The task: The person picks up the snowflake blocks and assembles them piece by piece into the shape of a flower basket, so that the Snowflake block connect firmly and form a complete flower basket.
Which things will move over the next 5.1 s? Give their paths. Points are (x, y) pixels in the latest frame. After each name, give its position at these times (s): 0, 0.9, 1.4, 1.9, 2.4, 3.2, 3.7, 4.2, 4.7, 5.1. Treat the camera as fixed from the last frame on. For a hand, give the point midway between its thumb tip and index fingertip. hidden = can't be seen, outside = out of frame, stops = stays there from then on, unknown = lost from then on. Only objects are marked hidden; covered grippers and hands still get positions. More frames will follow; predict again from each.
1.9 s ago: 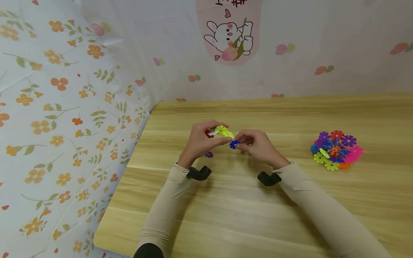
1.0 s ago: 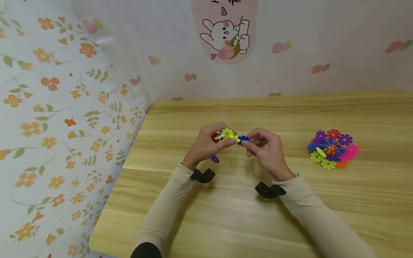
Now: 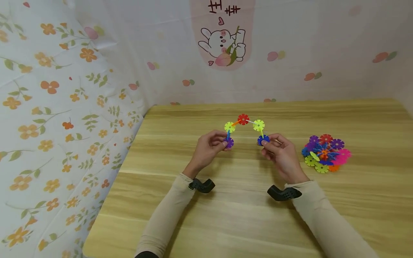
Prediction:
arched chain of snowflake blocks (basket handle): (244, 120) (245, 126) (249, 130) (250, 129) (250, 129) (250, 129) (250, 129) (250, 128) (252, 124) (251, 136)
multicolored snowflake block basket body: (325, 153) (325, 153) (325, 153) (325, 153) (325, 154) (264, 159) (249, 157) stops
left hand: (230, 140) (234, 142) (237, 140) (248, 135) (316, 151) (262, 157) unknown
right hand: (267, 141) (266, 144) (268, 147) (286, 143) (350, 145) (280, 151) (276, 137) (268, 141) (275, 144) (277, 153)

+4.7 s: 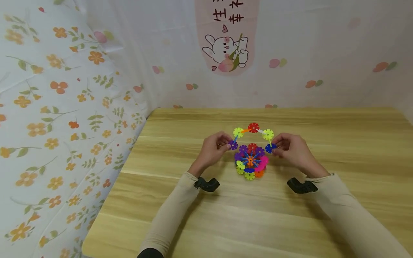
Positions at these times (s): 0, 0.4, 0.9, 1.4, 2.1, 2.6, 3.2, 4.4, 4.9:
arched chain of snowflake blocks (basket handle): (253, 129) (252, 141) (249, 142) stops
left hand: (234, 144) (230, 153) (229, 154) (229, 154) (228, 151) (228, 148) (230, 152) stops
right hand: (275, 149) (277, 158) (274, 158) (272, 161) (270, 162) (269, 160) (269, 160) (265, 159) (261, 161)

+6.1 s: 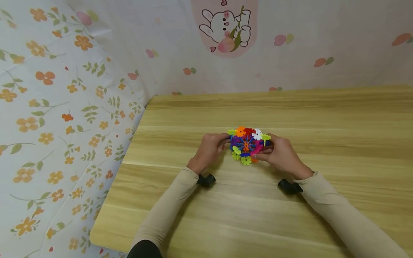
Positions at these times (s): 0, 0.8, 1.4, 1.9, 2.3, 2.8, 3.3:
left hand: (233, 140) (227, 138) (230, 139) (231, 140) (231, 139) (232, 139) (240, 145)
right hand: (260, 149) (268, 145) (269, 146) (269, 146) (270, 145) (270, 145) (262, 146)

